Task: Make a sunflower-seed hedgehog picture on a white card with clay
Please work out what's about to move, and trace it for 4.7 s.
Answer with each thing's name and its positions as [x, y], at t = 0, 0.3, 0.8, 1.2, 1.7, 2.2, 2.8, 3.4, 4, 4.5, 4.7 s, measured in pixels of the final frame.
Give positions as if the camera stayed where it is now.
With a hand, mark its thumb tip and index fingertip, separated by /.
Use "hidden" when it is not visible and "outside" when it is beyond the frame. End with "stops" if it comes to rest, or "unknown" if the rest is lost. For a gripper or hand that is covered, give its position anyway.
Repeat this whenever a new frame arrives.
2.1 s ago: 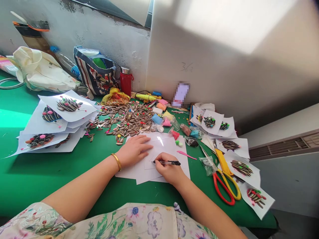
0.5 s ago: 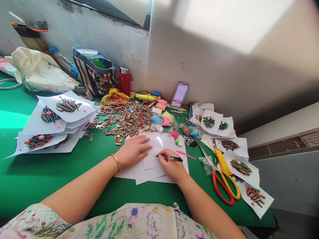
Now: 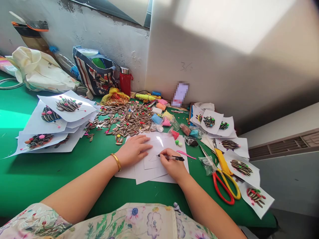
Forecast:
black pen: [171, 157] [171, 157] [172, 157] [169, 157] [168, 157] [168, 156] [176, 153] [181, 154] [173, 159] [181, 153] [181, 153]
left hand: [146, 153]/[152, 148] [146, 153]/[152, 148] [146, 153]/[152, 148] [148, 160]/[153, 148] [147, 166]/[152, 147] [147, 166]/[152, 147] unknown
right hand: [162, 155]/[160, 157] [162, 156]/[160, 157] [163, 157]/[162, 160] [160, 155]/[157, 157] [159, 156]/[157, 157] [159, 154]/[157, 152] [168, 149]/[166, 149] [172, 154]/[172, 158] [163, 158]/[162, 160] [172, 154]/[171, 158] [173, 153]/[173, 157]

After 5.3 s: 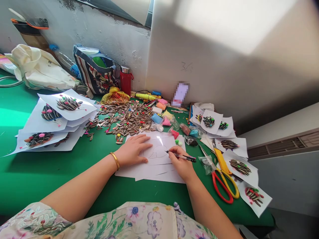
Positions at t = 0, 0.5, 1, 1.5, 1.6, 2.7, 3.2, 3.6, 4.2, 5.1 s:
black pen: [180, 156] [168, 161] [170, 158] [169, 158] [169, 158] [168, 161] [169, 159] [179, 155] [179, 157] [177, 157]
right hand: [170, 153]/[169, 153] [158, 158]/[155, 158] [161, 156]/[158, 155] [161, 156]/[157, 156] [161, 155]/[158, 156] [158, 158]/[155, 160] [161, 157]/[157, 157] [169, 151]/[167, 151] [170, 156]/[167, 158] [167, 157]/[165, 159]

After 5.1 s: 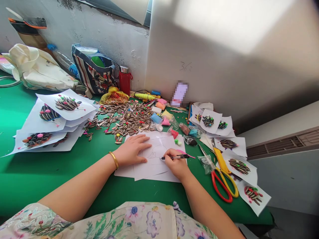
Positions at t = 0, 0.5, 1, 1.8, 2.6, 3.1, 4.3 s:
black pen: [176, 157] [176, 157] [177, 156] [180, 154] stops
right hand: [166, 157]/[164, 159] [167, 156]/[165, 158] [168, 155]/[166, 158] [172, 154]/[169, 156] [171, 154]/[169, 156] [172, 154]/[170, 157] [174, 153]/[171, 155]

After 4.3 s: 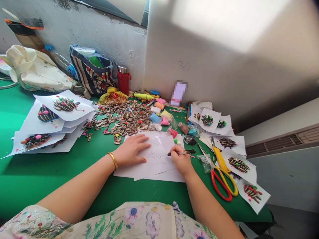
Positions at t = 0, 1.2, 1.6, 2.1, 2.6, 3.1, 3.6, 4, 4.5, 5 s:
black pen: [181, 153] [180, 144] [176, 145] [179, 145] [175, 145] [169, 150] [169, 150] [169, 150] stops
left hand: [145, 161]/[151, 146] [149, 165]/[153, 147] [148, 164]/[154, 144] [152, 164]/[156, 143] [154, 164]/[158, 145] stops
right hand: [173, 153]/[171, 155] [171, 144]/[169, 142] [168, 143]/[167, 142] [170, 142]/[169, 139] [165, 143]/[165, 143] [161, 149]/[159, 150] [161, 149]/[159, 150] [161, 149]/[159, 149] [163, 148]/[161, 147] [163, 147]/[161, 148]

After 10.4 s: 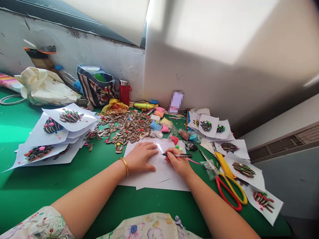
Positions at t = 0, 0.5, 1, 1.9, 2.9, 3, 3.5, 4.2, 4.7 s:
right hand: [168, 153]/[165, 154] [168, 159]/[166, 160] [168, 159]/[166, 161] [170, 160]/[167, 161] [168, 157]/[166, 159] [169, 158]/[166, 159] [167, 157]/[165, 158] [167, 155]/[164, 154] [167, 155]/[163, 154]

